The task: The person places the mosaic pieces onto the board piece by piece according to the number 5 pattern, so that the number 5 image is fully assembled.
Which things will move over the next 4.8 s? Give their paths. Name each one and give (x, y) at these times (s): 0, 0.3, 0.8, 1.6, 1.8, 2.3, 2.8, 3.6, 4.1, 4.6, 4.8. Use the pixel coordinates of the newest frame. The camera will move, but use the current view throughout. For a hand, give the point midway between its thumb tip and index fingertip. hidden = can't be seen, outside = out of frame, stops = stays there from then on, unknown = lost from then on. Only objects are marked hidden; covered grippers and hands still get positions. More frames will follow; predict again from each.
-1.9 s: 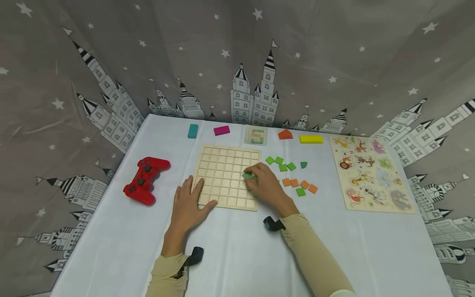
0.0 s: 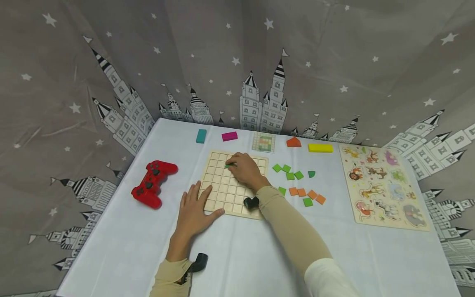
orange square tile: (321, 200) (321, 200) (321, 200) (321, 200) (320, 199) (321, 198) (295, 183) (231, 175) (226, 173) stops
right hand: (218, 166) (221, 166) (263, 179) (313, 198) (311, 198) (312, 196) (284, 181) (220, 173) stops

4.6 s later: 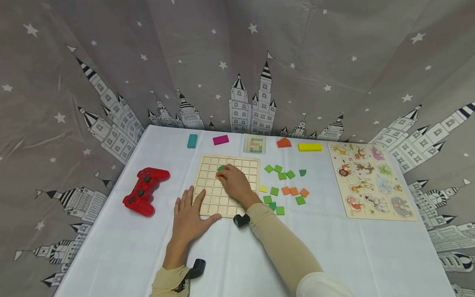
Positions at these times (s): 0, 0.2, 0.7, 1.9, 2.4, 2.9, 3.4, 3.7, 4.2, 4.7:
orange square tile: (304, 192) (304, 192) (304, 192) (304, 192) (304, 192) (299, 187) (255, 179) (225, 182) (218, 183) (218, 182)
right hand: (209, 176) (209, 176) (230, 176) (299, 193) (295, 191) (289, 186) (244, 179) (215, 181) (208, 183) (208, 184)

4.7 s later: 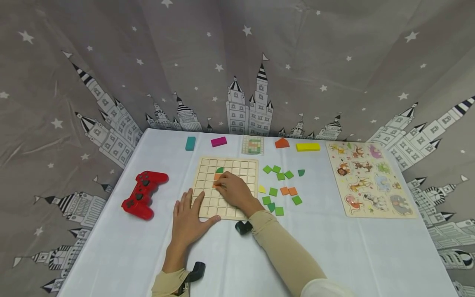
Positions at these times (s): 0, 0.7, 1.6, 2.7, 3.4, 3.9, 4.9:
orange square tile: (292, 191) (292, 191) (302, 186) (300, 185) (300, 185) (261, 180) (225, 185)
right hand: (206, 186) (227, 185) (287, 184) (288, 186) (288, 183) (250, 178) (214, 184)

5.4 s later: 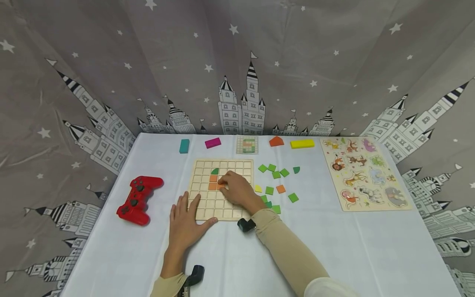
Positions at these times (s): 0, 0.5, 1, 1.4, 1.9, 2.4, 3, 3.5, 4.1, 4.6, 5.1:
orange square tile: (281, 189) (281, 189) (281, 189) (280, 190) (280, 190) (262, 185) (232, 187) stops
right hand: (210, 186) (228, 186) (269, 188) (271, 188) (269, 189) (250, 184) (221, 186) (218, 187) (221, 188) (265, 186) (282, 198)

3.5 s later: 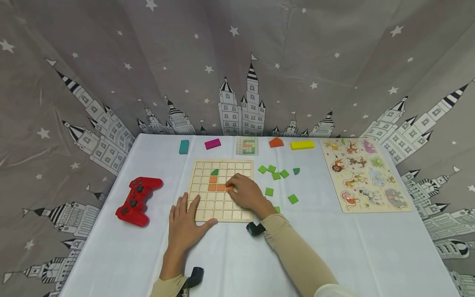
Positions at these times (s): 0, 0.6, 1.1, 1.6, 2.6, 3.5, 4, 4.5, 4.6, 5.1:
light green square tile: (293, 199) (293, 199) (293, 199) (293, 199) (285, 190) (226, 173) stops
right hand: (218, 188) (221, 189) (264, 187) (282, 199) (273, 189) (215, 172) stops

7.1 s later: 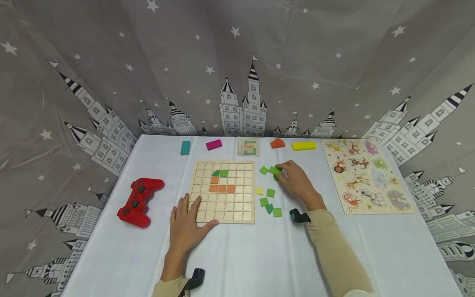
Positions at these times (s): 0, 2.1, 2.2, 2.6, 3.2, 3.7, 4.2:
light green square tile: (284, 172) (231, 173) stops
right hand: (267, 171) (222, 172) (222, 172) (224, 172) (251, 170) (269, 179) (267, 180)

